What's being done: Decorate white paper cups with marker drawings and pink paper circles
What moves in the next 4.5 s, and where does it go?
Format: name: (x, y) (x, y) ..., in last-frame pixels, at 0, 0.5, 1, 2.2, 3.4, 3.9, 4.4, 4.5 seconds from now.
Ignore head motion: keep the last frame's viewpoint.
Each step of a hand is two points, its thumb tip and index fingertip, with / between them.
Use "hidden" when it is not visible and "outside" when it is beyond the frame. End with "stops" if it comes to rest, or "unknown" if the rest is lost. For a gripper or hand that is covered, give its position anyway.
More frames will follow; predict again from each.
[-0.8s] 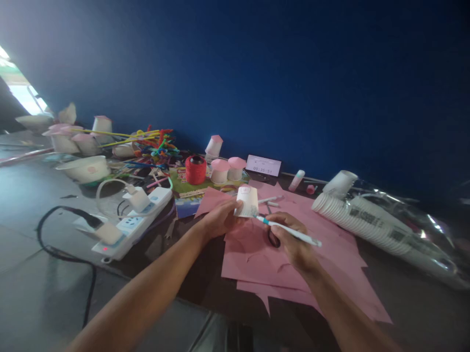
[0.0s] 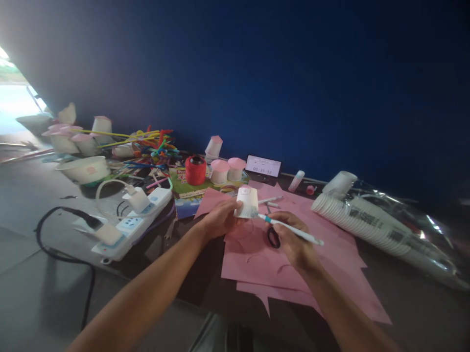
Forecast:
white marker with teal band: (291, 230) (293, 227) (291, 229) hidden (297, 222) (295, 225) (292, 228) (292, 228)
left hand: (243, 202)/(251, 204) (241, 202)/(251, 201) (243, 205)/(251, 199) (242, 204)/(250, 197) (249, 211)/(259, 202) (251, 215)/(259, 199) (250, 214)/(259, 202) (250, 214)/(258, 202)

